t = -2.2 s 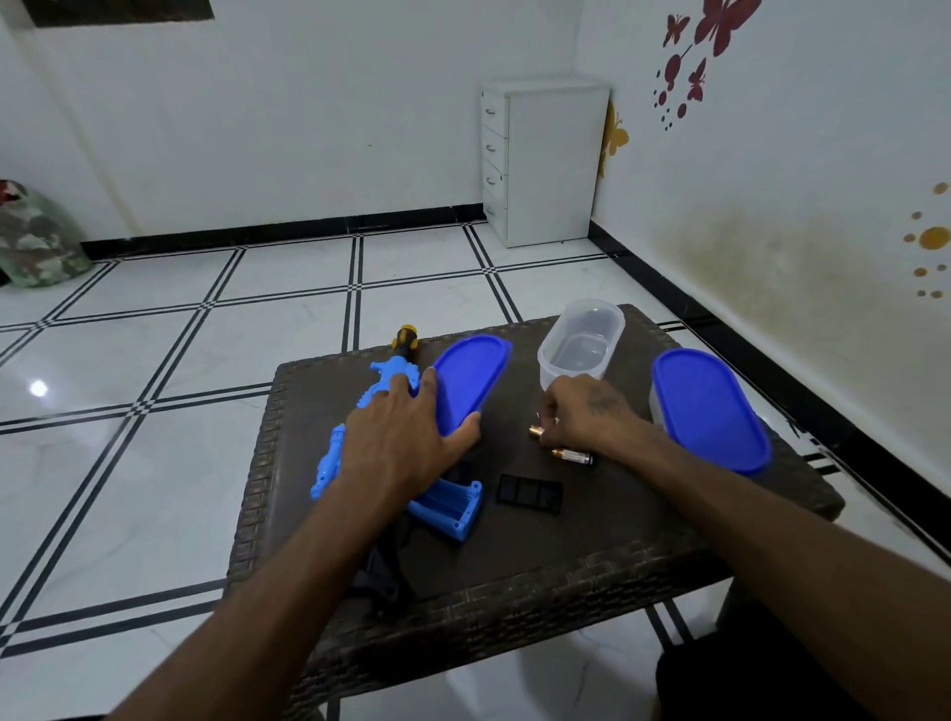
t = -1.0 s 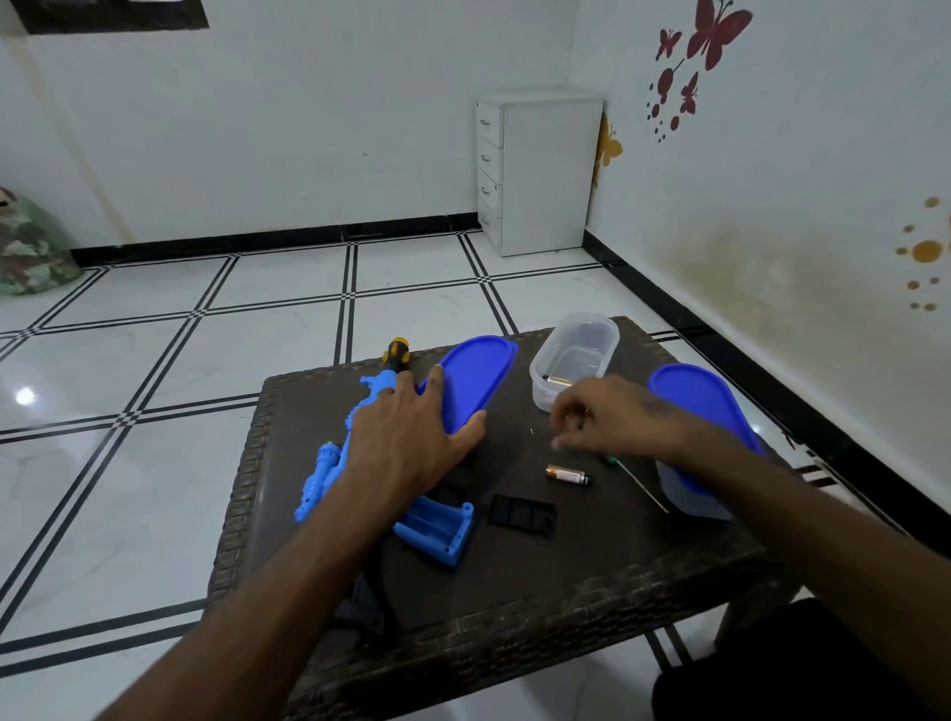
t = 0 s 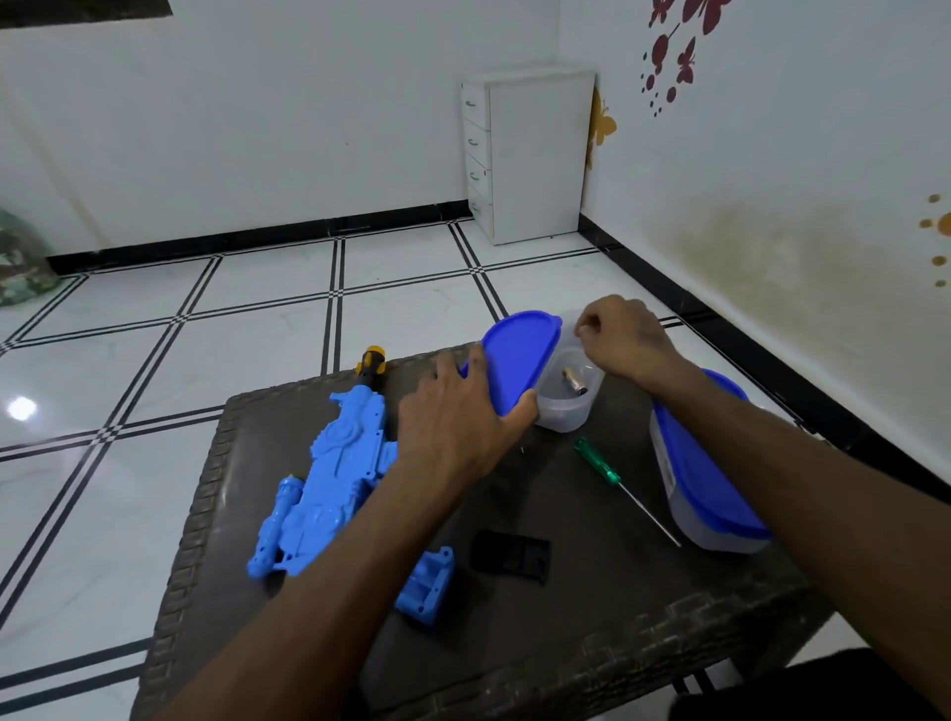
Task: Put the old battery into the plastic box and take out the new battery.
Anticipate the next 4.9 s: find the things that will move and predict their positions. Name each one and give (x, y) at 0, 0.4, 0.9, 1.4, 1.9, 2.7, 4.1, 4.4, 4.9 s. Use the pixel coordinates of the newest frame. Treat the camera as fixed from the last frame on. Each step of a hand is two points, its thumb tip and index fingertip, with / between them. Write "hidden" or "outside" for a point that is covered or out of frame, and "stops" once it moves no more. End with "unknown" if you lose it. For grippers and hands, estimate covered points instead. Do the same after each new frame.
small blue oval lid: (514, 358) (576, 342) (574, 348) (573, 350) (572, 350) (577, 354) (599, 336) stops
large blue oval lid: (710, 464) (710, 464) (710, 464) (710, 464) (710, 464) (710, 464) (724, 464) (722, 474) (743, 436)
large clear plastic box: (704, 492) (704, 492) (704, 492) (704, 492) (704, 492) (704, 492) (710, 483) (706, 492) (723, 460)
left hand: (533, 386)/(474, 331) (598, 368)/(543, 315) (602, 382)/(546, 337) (594, 382)/(551, 343) (591, 383)/(548, 355) (598, 384)/(550, 358) (537, 572)/(529, 521) (521, 567)/(524, 528) (575, 529)/(566, 476)
right hand: (586, 325)/(582, 331) (613, 300)/(609, 320) (606, 317)/(596, 307) (605, 325)/(603, 324) (600, 313)/(582, 316) (572, 308)/(598, 316) (659, 473)/(672, 407) (662, 496)/(654, 399) (773, 488)/(690, 361)

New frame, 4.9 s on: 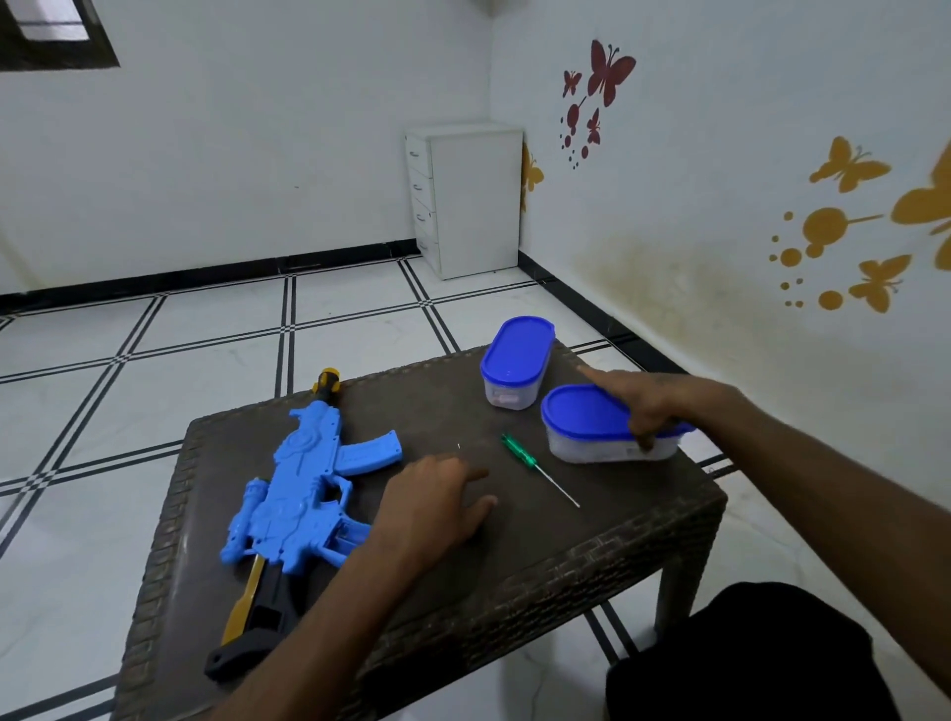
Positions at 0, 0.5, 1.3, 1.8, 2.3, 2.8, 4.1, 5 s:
large blue oval lid: (612, 410) (617, 408) (603, 418) (602, 412) (603, 406) (600, 389) (608, 475) (608, 475)
left hand: (497, 492)/(492, 455) (594, 435)/(564, 410) (641, 462)/(576, 438) (644, 459)/(587, 445) (649, 458)/(577, 435) (645, 408)/(596, 439) (572, 488)/(587, 488) (582, 443)/(592, 448)
right hand: (645, 454)/(586, 364) (664, 414)/(688, 408) (590, 393)/(617, 388) (586, 384)/(614, 364) (599, 373)/(624, 370) (612, 325)/(621, 368) (640, 424)/(636, 384) (610, 443)/(612, 418)

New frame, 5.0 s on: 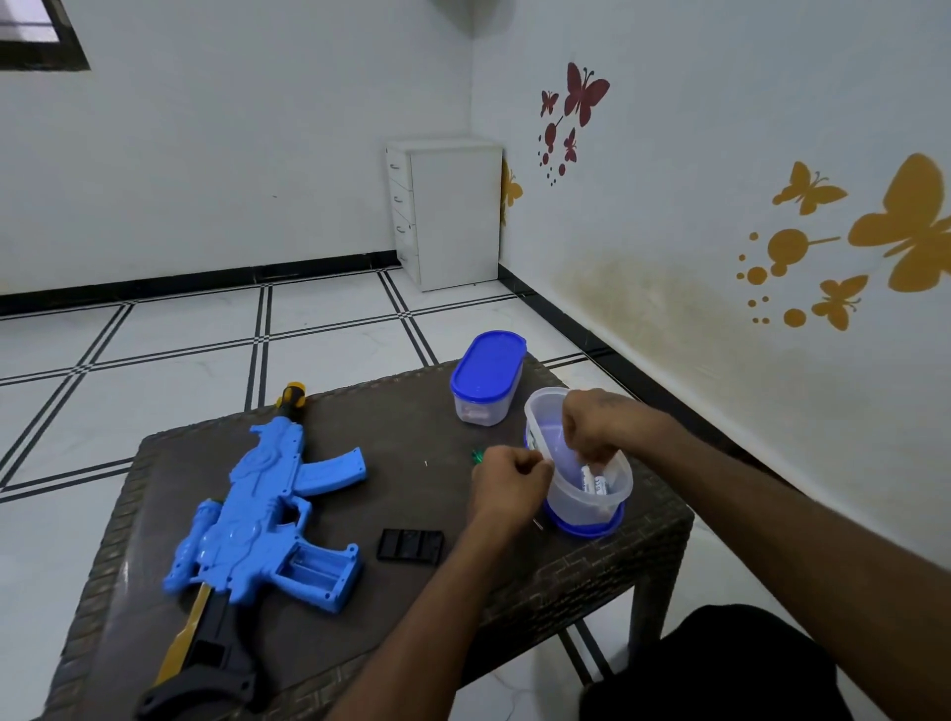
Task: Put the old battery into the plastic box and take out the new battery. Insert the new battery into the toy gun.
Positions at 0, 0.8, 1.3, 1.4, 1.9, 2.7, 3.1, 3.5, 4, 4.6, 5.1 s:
white AA battery: (587, 480) (572, 469) (563, 463) (562, 462) (479, 402) (383, 504) (379, 501) (370, 483) (321, 535) (308, 550) (311, 578)
left hand: (547, 462)/(557, 467) (543, 488)/(550, 470) (543, 487)/(552, 474) (537, 486)/(548, 471) (375, 469)/(383, 452) (272, 562)/(269, 509) stops
right hand: (576, 462)/(579, 436) (573, 482)/(575, 461) (565, 481)/(566, 451) (565, 479)/(564, 447) (486, 416)/(493, 409) (391, 511)/(379, 501) (385, 513)/(379, 501) (375, 494)/(366, 479) (324, 543)/(310, 522) (307, 561)/(296, 539) (323, 575)/(294, 564)

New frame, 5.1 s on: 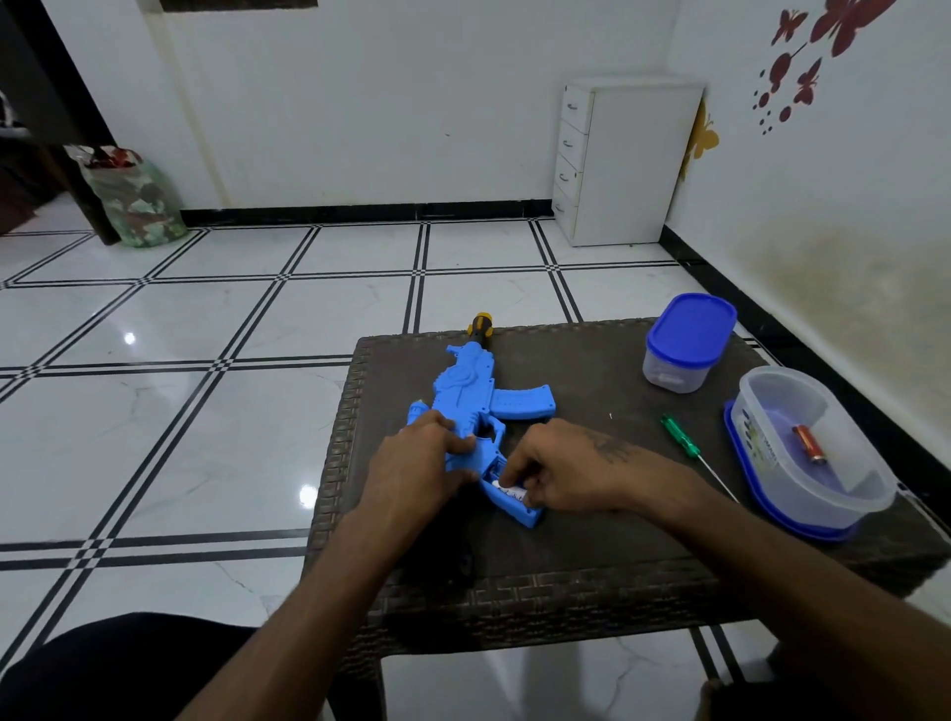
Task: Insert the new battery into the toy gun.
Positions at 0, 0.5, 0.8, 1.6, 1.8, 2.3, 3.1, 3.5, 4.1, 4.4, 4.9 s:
white AA battery: hidden (614, 455) (614, 455) (601, 428) (556, 440) (505, 472) (516, 493) stops
red AA battery: (808, 443) (808, 443) (808, 443) (808, 443) (808, 443) (808, 443) (808, 443) (808, 443) (796, 436) (791, 434) (781, 396)
left hand: (476, 468)/(476, 427) (474, 466)/(476, 430) (476, 464)/(477, 429) (474, 470)/(473, 429) (474, 469)/(474, 428) (474, 469)/(474, 429) (477, 468)/(477, 433) (495, 462)/(495, 426) (803, 475)/(809, 431) (791, 476)/(821, 436) (702, 465)/(707, 426)
right hand: (524, 491)/(496, 475) (492, 480)/(496, 453) (492, 475)/(501, 455) (605, 440)/(597, 420) (564, 436)/(552, 417) (502, 468)/(498, 451) (525, 488)/(498, 475) (607, 415)/(582, 405) (802, 433)/(813, 405) (781, 436)/(795, 404) (780, 405)/(776, 385)

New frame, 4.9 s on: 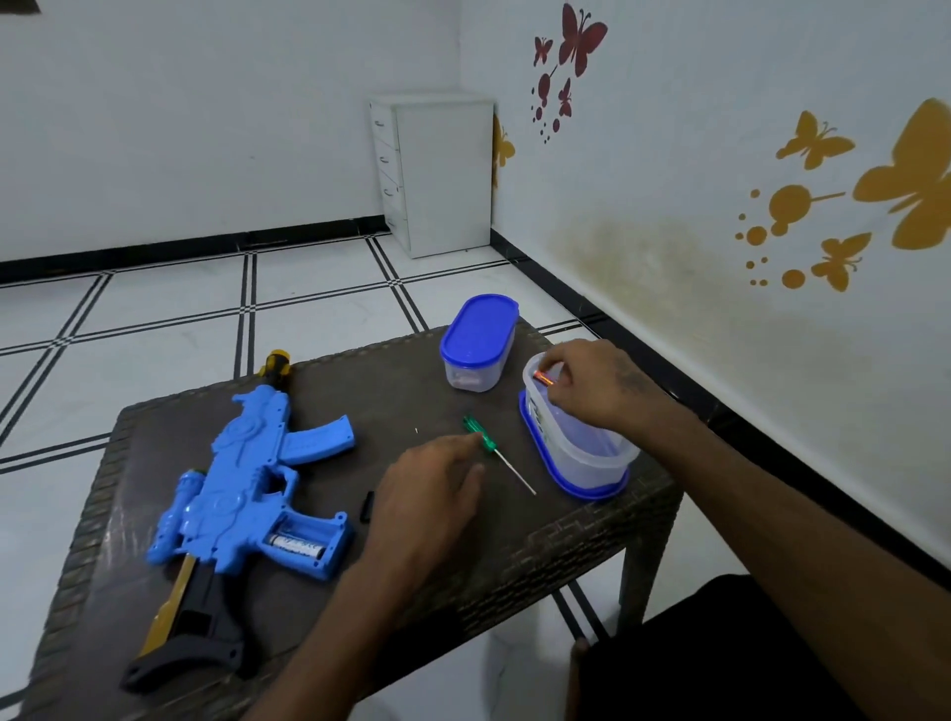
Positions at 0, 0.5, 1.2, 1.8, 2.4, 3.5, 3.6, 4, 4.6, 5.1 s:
large clear plastic box: (580, 425) (580, 425) (580, 425) (580, 425) (580, 425) (580, 425) (580, 425) (567, 411) (552, 413) (498, 436)
red AA battery: (544, 379) (344, 494) (299, 537) (301, 532) stops
left hand: (480, 463)/(483, 423) (253, 529)/(246, 485) (257, 527)/(249, 480) (252, 524)/(247, 477) (253, 526)/(249, 476) (298, 490)/(306, 469) (335, 484)/(344, 466) (448, 485)/(459, 463) (464, 472)/(487, 457) (435, 428)/(454, 436)
right hand: (545, 387)/(543, 370) (360, 507)/(349, 481) (308, 536)/(302, 527) (331, 542)/(327, 504) (324, 524)/(317, 499) (499, 421)/(524, 368) (518, 428)/(560, 366) (539, 427)/(568, 391) (520, 430)/(547, 389) (459, 448)/(503, 405)

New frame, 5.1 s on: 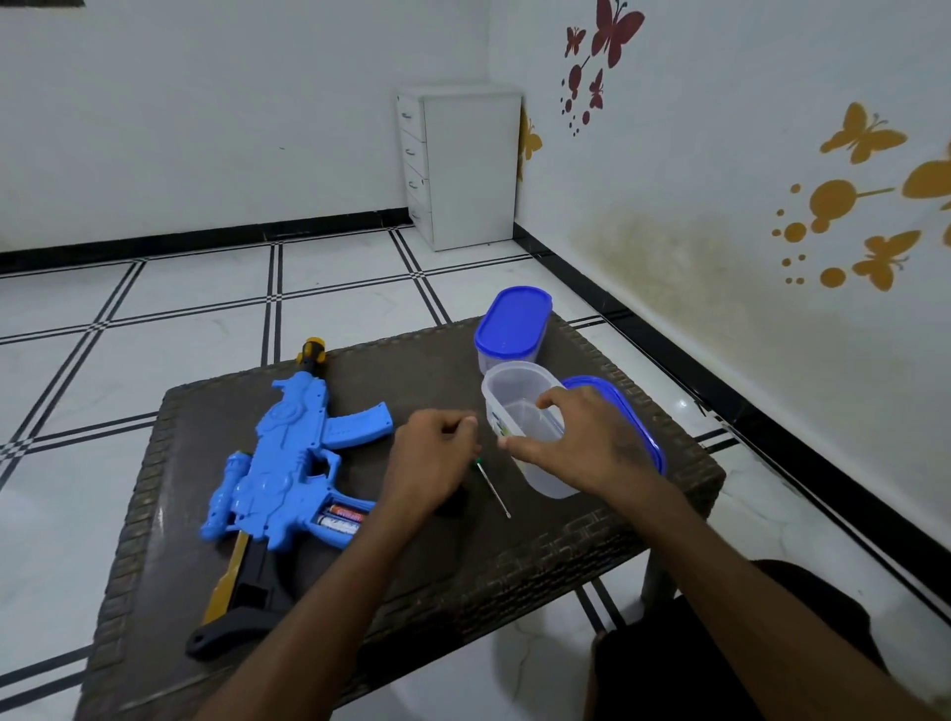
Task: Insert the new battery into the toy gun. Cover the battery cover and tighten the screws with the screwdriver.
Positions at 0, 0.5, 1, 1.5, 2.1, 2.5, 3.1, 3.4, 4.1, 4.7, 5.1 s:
large blue oval lid: (617, 421) (617, 432) (614, 425) (583, 369) (576, 393) (574, 397) (576, 399) (585, 405) (587, 407) (580, 411) (580, 411)
large clear plastic box: (535, 427) (554, 425) (545, 429) (586, 423) (580, 422) (578, 423) (577, 425) (584, 434) (585, 434) (576, 437) (576, 437)
left hand: (472, 417)/(491, 425) (523, 411)/(522, 421) (524, 424)/(524, 420) (552, 415)/(566, 416) (530, 369)/(536, 377) (532, 378)/(529, 378) (531, 380)/(531, 381) (531, 381)/(526, 381) (529, 376)/(526, 385) (328, 475)/(334, 457) (319, 541)/(312, 475)
right hand: (497, 437)/(538, 397) (598, 402)/(626, 405) (620, 429)/(643, 435) (574, 401)/(597, 384) (556, 429)/(563, 379) (559, 432)/(563, 379) (566, 421)/(575, 378) (618, 385)/(598, 405) (622, 392)/(614, 396) (413, 496)/(412, 463) (417, 482)/(410, 460)

